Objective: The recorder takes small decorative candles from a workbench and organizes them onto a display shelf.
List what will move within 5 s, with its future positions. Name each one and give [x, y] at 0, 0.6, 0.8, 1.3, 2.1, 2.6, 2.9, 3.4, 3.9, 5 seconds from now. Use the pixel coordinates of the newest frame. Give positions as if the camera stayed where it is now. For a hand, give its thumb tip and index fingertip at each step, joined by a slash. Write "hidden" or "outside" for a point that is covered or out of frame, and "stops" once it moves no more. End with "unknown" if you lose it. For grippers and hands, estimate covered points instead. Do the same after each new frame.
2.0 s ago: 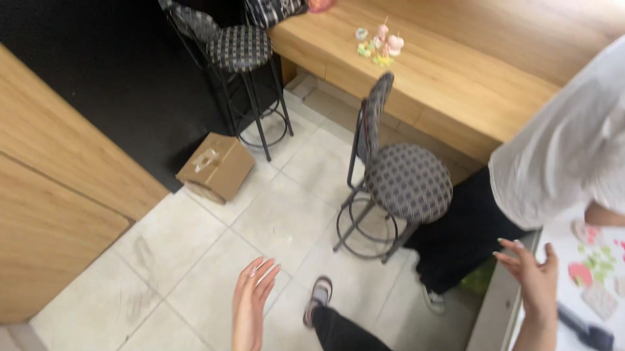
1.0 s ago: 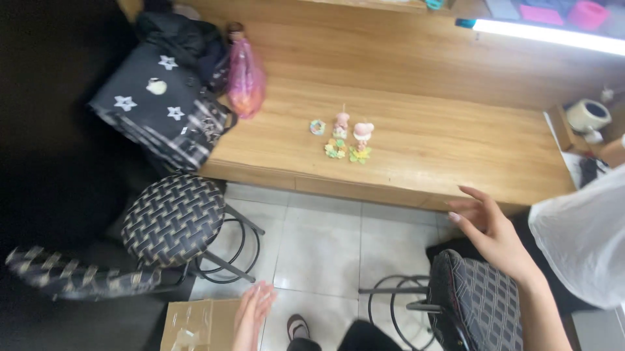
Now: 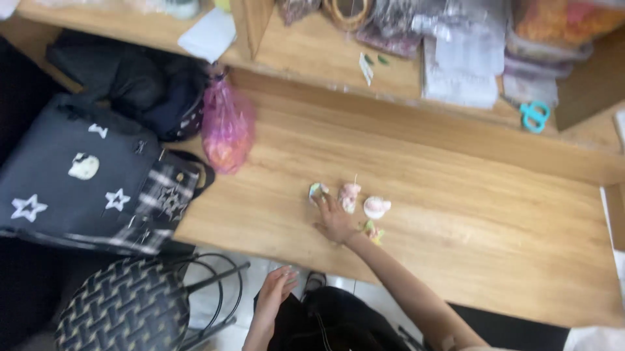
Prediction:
pastel blue ring candle: [318, 193] [318, 193] [318, 193] [318, 193] [318, 193] [318, 193] [320, 191] [274, 205] [276, 224] outside
left hand: [283, 276]/[288, 270] [283, 236]/[290, 235] [282, 236]/[289, 236] [276, 231]/[283, 232] [281, 229]/[287, 231] [278, 234]/[283, 234] [277, 231]/[283, 231] [261, 204]/[281, 200] [255, 228]/[279, 221] outside
right hand: [316, 226]/[316, 195] [317, 211]/[324, 184] [316, 212]/[324, 185] [322, 197]/[327, 185] [324, 190]/[324, 188] [314, 214]/[325, 184] [313, 208]/[324, 181] [274, 223]/[279, 183] [281, 245]/[273, 197] outside

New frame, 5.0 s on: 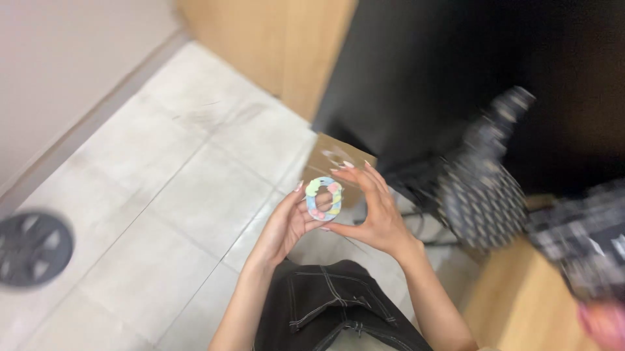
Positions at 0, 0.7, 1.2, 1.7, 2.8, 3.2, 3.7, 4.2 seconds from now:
pastel blue ring candle: [323, 199] outside outside outside hidden hidden hidden hidden
left hand: [297, 186]/[323, 188] outside/[2, 95] outside outside unknown
right hand: [325, 229]/[347, 168] [23, 108]/outside outside outside unknown

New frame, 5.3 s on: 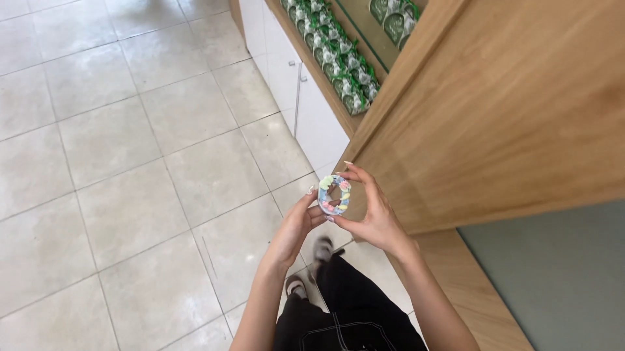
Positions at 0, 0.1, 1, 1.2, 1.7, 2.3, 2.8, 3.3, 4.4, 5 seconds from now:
pastel blue ring candle: [334, 195] [326, 167] outside outside outside outside outside outside hidden hidden
left hand: [311, 192]/[332, 192] [305, 167]/[325, 169] outside/[326, 2] outside outside outside outside/[286, 10] [270, 52]/[269, 77] outside outside
right hand: [332, 218]/[350, 162] [325, 192]/[344, 138] [320, 5]/outside outside outside outside outside [260, 34]/[288, 28] outside outside

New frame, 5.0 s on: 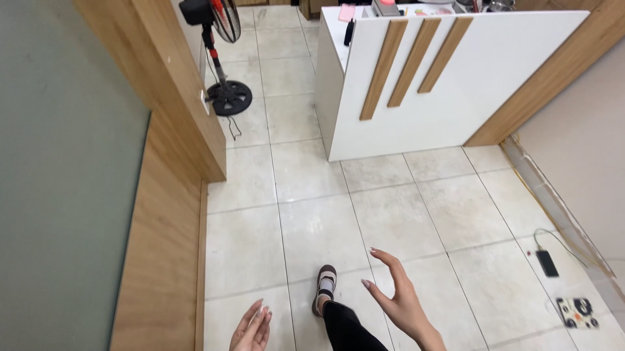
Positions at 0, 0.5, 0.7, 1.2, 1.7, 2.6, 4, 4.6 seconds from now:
left hand: [261, 312]/[262, 303] [279, 187]/[287, 186] [280, 165]/[288, 165] [260, 78]/[268, 82] [271, 35]/[276, 41] outside outside outside
right hand: [365, 282]/[372, 252] [351, 132]/[355, 115] [338, 115]/[341, 104] [310, 33]/[316, 22] outside outside outside outside

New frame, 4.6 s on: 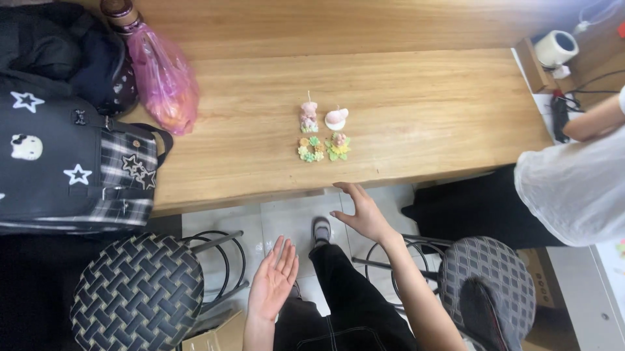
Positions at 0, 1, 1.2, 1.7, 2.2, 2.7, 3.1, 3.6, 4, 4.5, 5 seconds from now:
green, yellow and orange succulent wreath candle: [311, 149] [311, 149] [306, 141] [274, 118] [169, 289] outside outside outside outside outside outside
left hand: [271, 253]/[282, 237] [294, 183]/[300, 177] [292, 178]/[298, 172] [251, 169]/[266, 154] [176, 299]/[174, 260] outside outside outside outside outside outside
right hand: [334, 215]/[336, 184] [312, 171]/[301, 137] [311, 165]/[299, 130] [293, 150]/[250, 108] [216, 272]/[113, 292] outside outside outside outside outside outside

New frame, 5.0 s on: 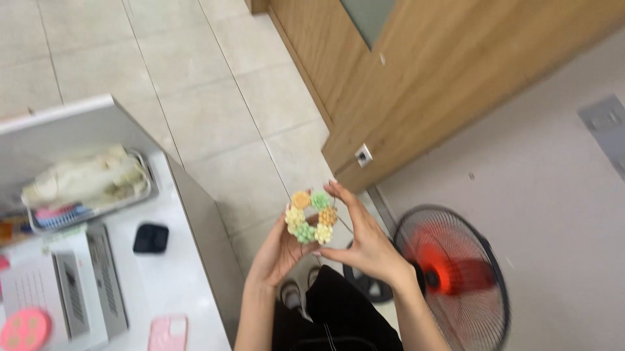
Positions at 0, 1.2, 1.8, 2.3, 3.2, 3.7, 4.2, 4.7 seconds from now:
green, yellow and orange succulent wreath candle: [311, 217] outside outside outside outside outside outside outside
left hand: [285, 205]/[308, 192] outside outside outside outside outside outside outside
right hand: [317, 254]/[333, 180] outside outside outside outside outside outside outside

